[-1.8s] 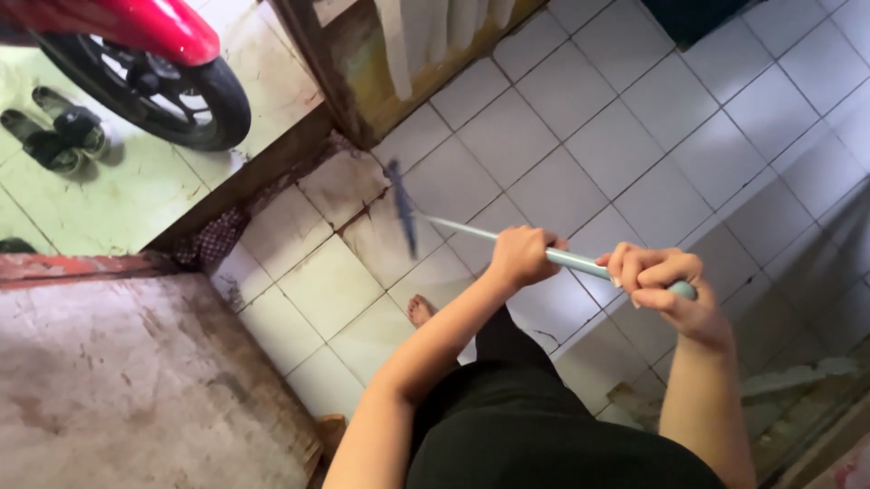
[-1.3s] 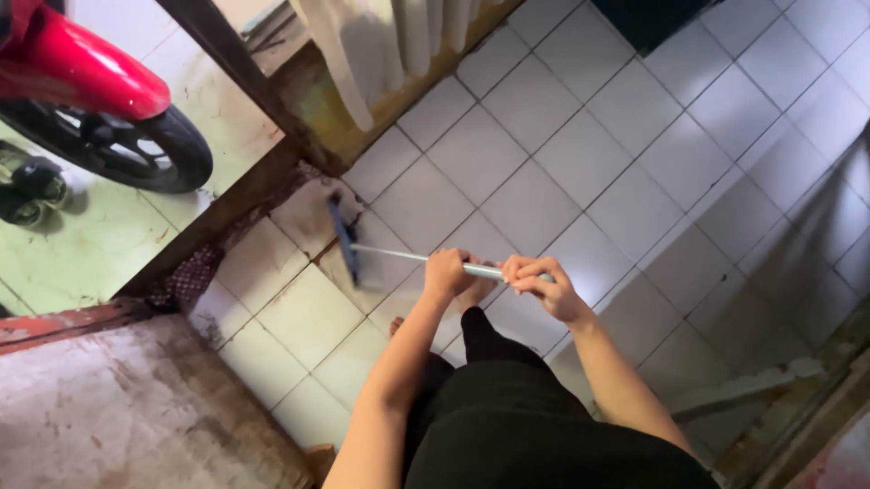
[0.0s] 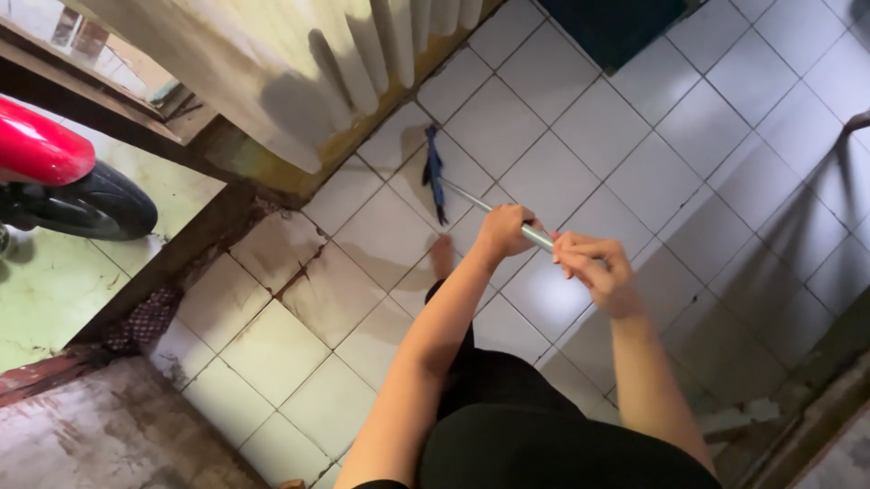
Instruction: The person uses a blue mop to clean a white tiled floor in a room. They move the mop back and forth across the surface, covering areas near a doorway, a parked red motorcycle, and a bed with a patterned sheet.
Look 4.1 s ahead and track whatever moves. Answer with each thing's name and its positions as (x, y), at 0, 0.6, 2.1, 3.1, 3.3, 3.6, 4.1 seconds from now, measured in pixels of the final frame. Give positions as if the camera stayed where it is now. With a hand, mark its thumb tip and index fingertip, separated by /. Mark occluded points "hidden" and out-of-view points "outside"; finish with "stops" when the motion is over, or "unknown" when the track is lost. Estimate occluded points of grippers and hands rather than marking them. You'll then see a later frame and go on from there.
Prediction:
blue broom with silver handle: (478, 202) (506, 120) (579, 59) (727, 40) (683, 62) (712, 52) (659, 82)
left hand: (535, 229)/(533, 235) (578, 143)/(570, 155) (646, 120)/(638, 125) (760, 113)/(755, 118) (717, 119)/(710, 126) (760, 104)/(749, 111) (688, 132)/(681, 129)
right hand: (562, 252)/(563, 280) (642, 108)/(652, 136) (810, 16)/(796, 72) outside (835, 66)/(847, 81) outside (818, 88)/(822, 101)

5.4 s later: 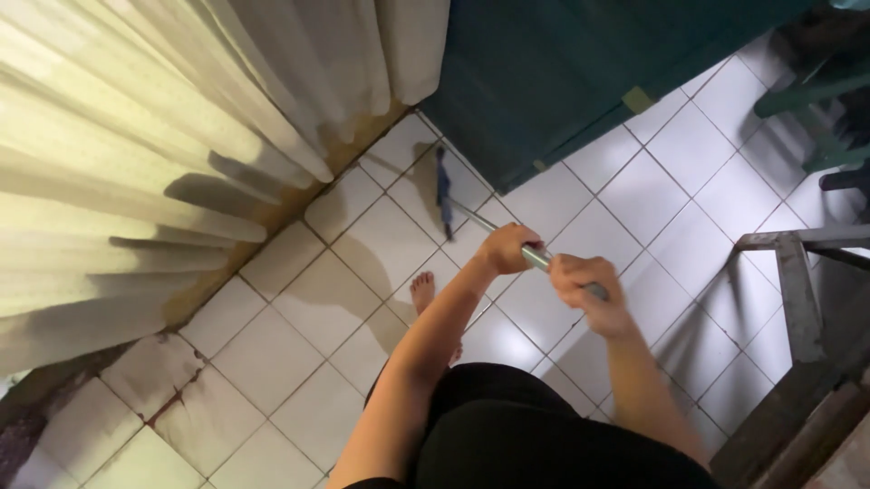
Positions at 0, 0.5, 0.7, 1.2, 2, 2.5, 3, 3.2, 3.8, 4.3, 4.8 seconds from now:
blue broom with silver handle: (484, 223) (435, 209) (469, 172) (407, 209) (411, 149) (470, 98) (389, 180) (367, 198) (347, 230) (312, 271) (315, 321)
left hand: (539, 257)/(543, 254) (504, 232)/(504, 233) (538, 202)/(535, 206) (476, 213)/(477, 212) (480, 161)/(480, 159) (545, 105)/(539, 112) (451, 170)/(446, 167) (432, 183)/(421, 178) (414, 205)/(409, 199) (386, 221)/(382, 216) (386, 264)/(383, 273)
right hand: (556, 297)/(579, 308) (554, 225)/(567, 248) (582, 222)/(600, 236) (520, 172)/(540, 185) (515, 112)/(530, 129) (576, 87)/(579, 92) (476, 116)/(498, 134) (456, 151)/(463, 146) (425, 193)/(432, 194) (406, 196)/(408, 204) (342, 287)/(366, 299)

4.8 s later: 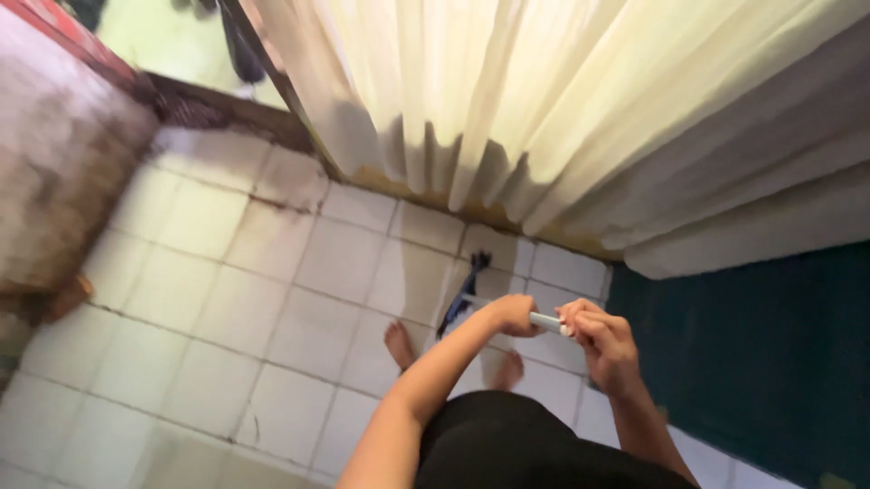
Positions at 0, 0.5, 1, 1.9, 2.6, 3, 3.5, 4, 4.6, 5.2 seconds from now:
blue broom with silver handle: (487, 303) (389, 267) (384, 264) (374, 254) (352, 269) (346, 258) (327, 271) (516, 339) (601, 390) (418, 329)
left hand: (542, 330)/(529, 330) (437, 285)/(438, 282) (436, 279)/(437, 284) (429, 268)/(425, 276) (420, 279)/(421, 286) (419, 264)/(419, 276) (374, 288)/(375, 287) (576, 377)/(573, 380) (621, 439)/(622, 435) (472, 353)/(470, 347)
right hand: (577, 322)/(577, 346) (452, 271)/(450, 289) (472, 283)/(466, 297) (427, 291)/(443, 304) (431, 289)/(438, 303) (456, 294)/(468, 303) (385, 322)/(390, 330) (715, 432)/(688, 402) outside (495, 394)/(517, 415)

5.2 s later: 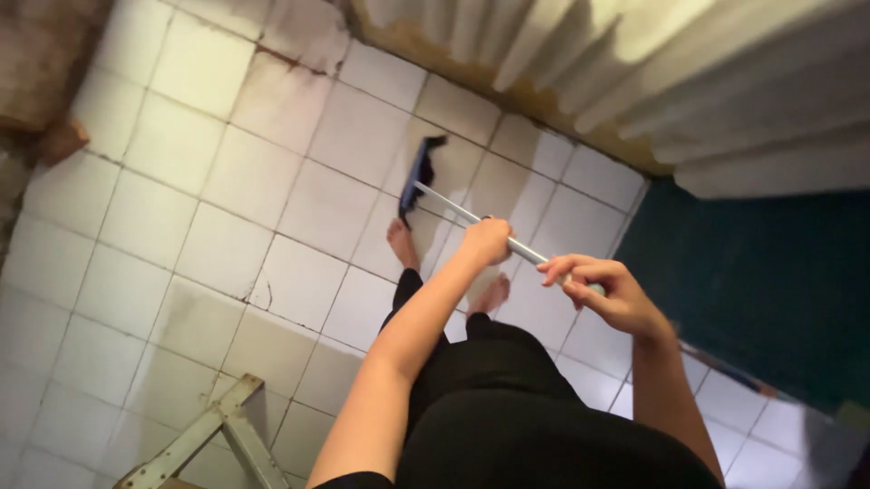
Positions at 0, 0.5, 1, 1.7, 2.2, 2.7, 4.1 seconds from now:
blue broom with silver handle: (462, 212) (360, 147) (332, 126) (315, 57) (295, 5) outside outside
left hand: (508, 246)/(506, 240) (422, 184)/(423, 182) (400, 165)/(399, 164) (379, 108)/(379, 108) (367, 67)/(371, 69) (363, 22)/(354, 27) (292, 3)/outside
right hand: (564, 288)/(582, 312) (421, 215)/(455, 247) (386, 172)/(401, 205) (369, 75)/(395, 104) outside/(360, 3) outside outside

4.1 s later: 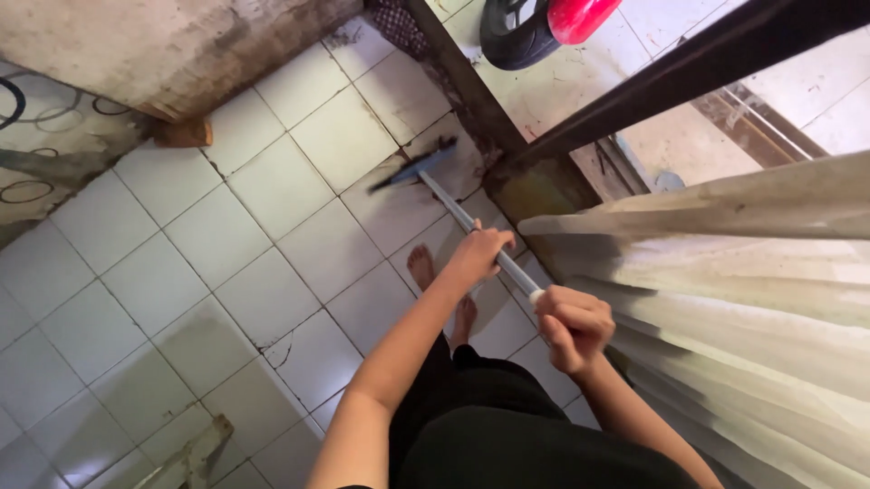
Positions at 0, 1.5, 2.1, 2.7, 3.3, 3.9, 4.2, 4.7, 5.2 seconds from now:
blue broom with silver handle: (459, 215) (330, 154) (328, 198) (331, 217) (320, 158) (307, 139) (287, 132) (101, 204) (149, 163)
left hand: (494, 269)/(508, 250) (447, 161)/(430, 171) (401, 185)/(407, 201) (399, 186)/(401, 191) (390, 148)/(390, 142) (377, 132)/(371, 123) (358, 128)/(351, 111) (217, 188)/(201, 159) (250, 161)/(245, 145)
right hand: (540, 311)/(557, 345) (481, 153)/(504, 178) (350, 286)/(383, 246) (361, 212)/(381, 206) (365, 151)/(385, 143) (356, 148)/(372, 145) (309, 143)/(322, 139) (68, 178)/(90, 171) (127, 160)/(148, 156)

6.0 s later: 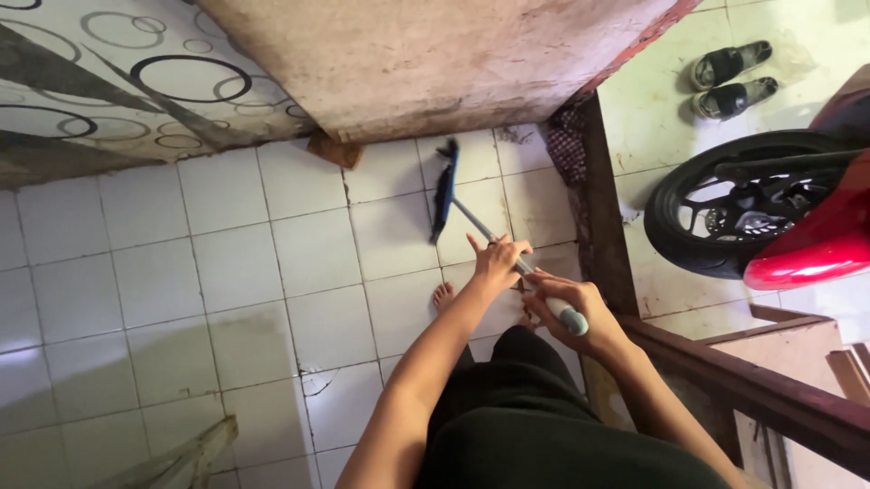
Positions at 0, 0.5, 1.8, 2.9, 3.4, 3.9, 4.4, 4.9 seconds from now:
blue broom with silver handle: (484, 230) (495, 249) (600, 270) (565, 262) (456, 315) (427, 316) (420, 398) (420, 413)
left hand: (522, 265)/(530, 252) (519, 283)/(531, 280) (614, 342)/(603, 336) (572, 312)/(572, 306) (528, 304)/(519, 308) (483, 284)/(483, 291) (464, 329)/(464, 332) (454, 337)/(459, 340)
right hand: (527, 301)/(539, 311) (518, 328)/(541, 336) (680, 382)/(671, 395) (616, 344)/(608, 357) (576, 353)/(575, 371) (513, 407)/(515, 405) (518, 460)/(526, 451) outside

